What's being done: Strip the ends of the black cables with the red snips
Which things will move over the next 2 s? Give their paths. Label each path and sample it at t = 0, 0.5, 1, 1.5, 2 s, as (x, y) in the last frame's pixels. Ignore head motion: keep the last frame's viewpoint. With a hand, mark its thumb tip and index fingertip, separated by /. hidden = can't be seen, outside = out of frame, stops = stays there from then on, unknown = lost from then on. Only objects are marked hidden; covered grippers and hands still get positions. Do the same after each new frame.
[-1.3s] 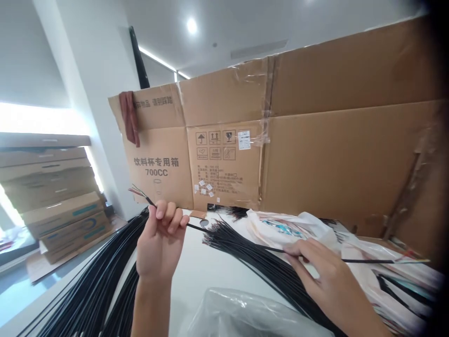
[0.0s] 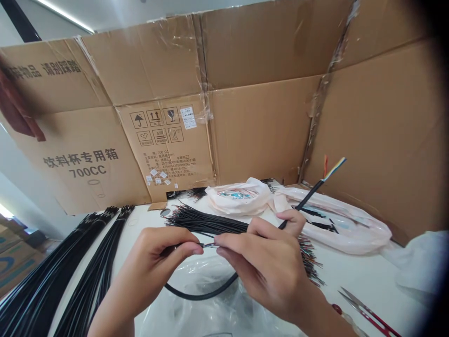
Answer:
black cable with stripped colored wires: (222, 288) (225, 221) (239, 213) (239, 218) hidden
left hand: (205, 241)/(200, 259) (139, 198)/(147, 200) (163, 206)/(168, 206) (143, 201)/(148, 200) (113, 232)/(106, 232)
right hand: (225, 240)/(221, 243) (250, 189)/(253, 198) (249, 216)/(256, 220) (245, 221)/(248, 218) (254, 215)/(255, 214)

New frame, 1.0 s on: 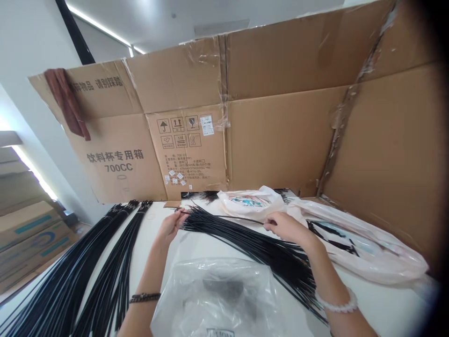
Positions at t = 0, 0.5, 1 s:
left hand: (179, 205)/(183, 206) (163, 198)/(166, 198) (135, 223)/(129, 222)

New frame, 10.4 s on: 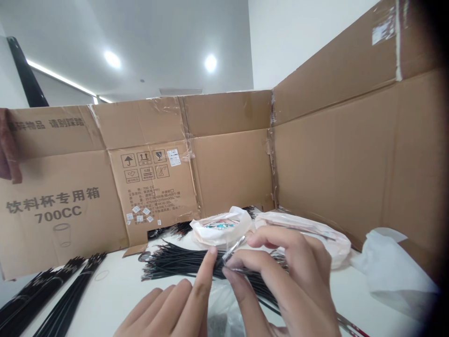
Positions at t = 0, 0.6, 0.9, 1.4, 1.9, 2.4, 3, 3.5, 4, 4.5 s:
black cable with foil-wrapped end: (219, 267) (196, 259) (185, 263) (196, 277) (191, 286) outside outside outside outside outside
left hand: (198, 279)/(211, 255) (189, 261)/(203, 271) (183, 256)/(198, 256) (185, 268)/(202, 259) (177, 271)/(190, 260) (194, 282)/(210, 274) (188, 272)/(192, 296) (197, 293)/(193, 309) (181, 271)/(195, 276) (187, 278)/(203, 276)
right hand: (241, 262)/(238, 267) (245, 221)/(231, 219) (225, 259)/(218, 247) (224, 286)/(220, 285) (201, 299)/(210, 292) (206, 291)/(216, 291) (200, 288)/(191, 275) (199, 303)/(212, 301) (206, 254)/(197, 261) (191, 287)/(195, 296)

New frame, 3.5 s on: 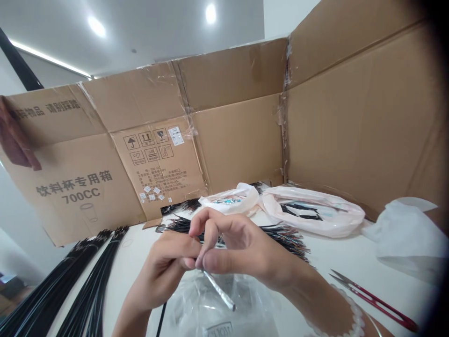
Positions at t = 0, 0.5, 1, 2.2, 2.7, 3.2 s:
black cable with foil-wrapped end: (163, 312) (165, 307) (173, 308) (190, 244) (196, 253) (230, 320)
left hand: (198, 260)/(198, 273) (184, 241)/(199, 245) (189, 247)/(206, 246) (183, 241)/(197, 231) (191, 249)/(194, 236) (213, 313)/(255, 312)
right hand: (196, 271)/(212, 268) (204, 227)/(197, 233) (190, 256)/(196, 264) (198, 256)/(211, 252) (199, 275)/(199, 263) (358, 287)/(362, 293)

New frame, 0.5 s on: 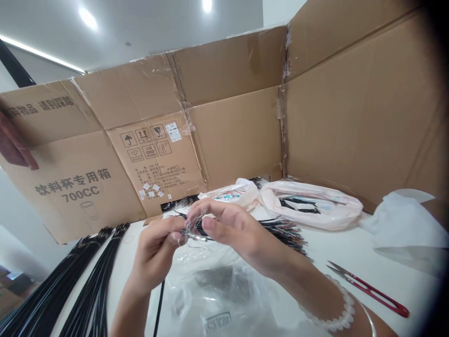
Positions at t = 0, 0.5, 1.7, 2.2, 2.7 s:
black cable with foil-wrapped end: (161, 300) (168, 300) (185, 239) (191, 247) (226, 311)
left hand: (180, 236)/(196, 239) (185, 242)/(202, 240) (180, 236)/(192, 226) (188, 244)/(189, 231) (209, 304)/(250, 303)
right hand: (198, 221)/(193, 228) (185, 251)/(192, 258) (192, 250)/(207, 246) (191, 268)/(194, 256) (354, 277)/(358, 283)

